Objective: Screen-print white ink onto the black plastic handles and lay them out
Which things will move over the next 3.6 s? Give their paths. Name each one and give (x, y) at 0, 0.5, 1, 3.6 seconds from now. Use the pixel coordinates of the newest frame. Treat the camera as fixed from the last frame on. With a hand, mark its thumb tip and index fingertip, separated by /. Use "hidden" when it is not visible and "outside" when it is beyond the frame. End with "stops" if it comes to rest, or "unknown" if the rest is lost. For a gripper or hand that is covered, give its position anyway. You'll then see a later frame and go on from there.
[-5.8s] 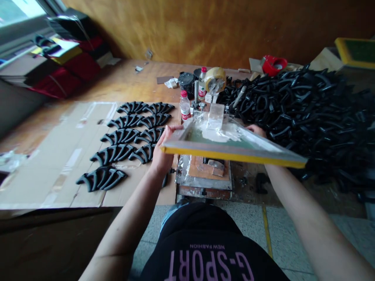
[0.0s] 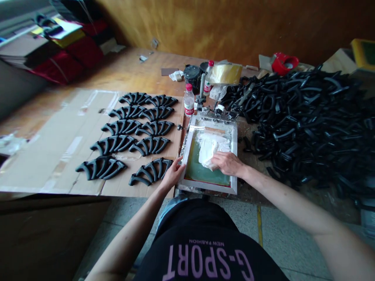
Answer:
screen-printing frame: (209, 154) (210, 155) (234, 129) (201, 112)
ink squeegee: (212, 158) (212, 151) (222, 110) hidden
large cardboard sheet: (94, 144) (94, 144) (94, 144) outside
left hand: (185, 166)/(183, 158) (185, 164)/(183, 158) (169, 112)/(185, 115) outside
right hand: (217, 161)/(215, 163) (212, 155)/(209, 151) (248, 130)/(249, 133) (155, 150)/(157, 150)

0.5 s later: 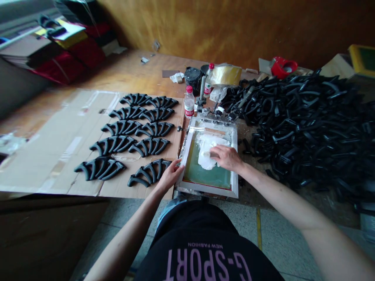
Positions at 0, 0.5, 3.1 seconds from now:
screen-printing frame: (209, 157) (233, 132) (201, 113)
ink squeegee: (212, 153) (222, 112) hidden
large cardboard sheet: (94, 144) (94, 144) outside
left hand: (184, 166)/(183, 160) (169, 113)/(185, 117) outside
right hand: (212, 157)/(208, 153) (248, 132)/(249, 135) (155, 151)/(157, 151)

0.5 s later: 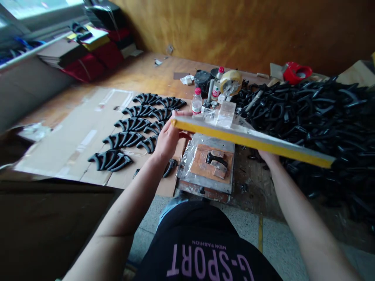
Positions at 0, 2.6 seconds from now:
screen-printing frame: (237, 134) (207, 115)
large cardboard sheet: (105, 140) (22, 123)
left hand: (176, 112)/(190, 117) outside
right hand: (252, 136)/(254, 140) (160, 148)/(162, 149)

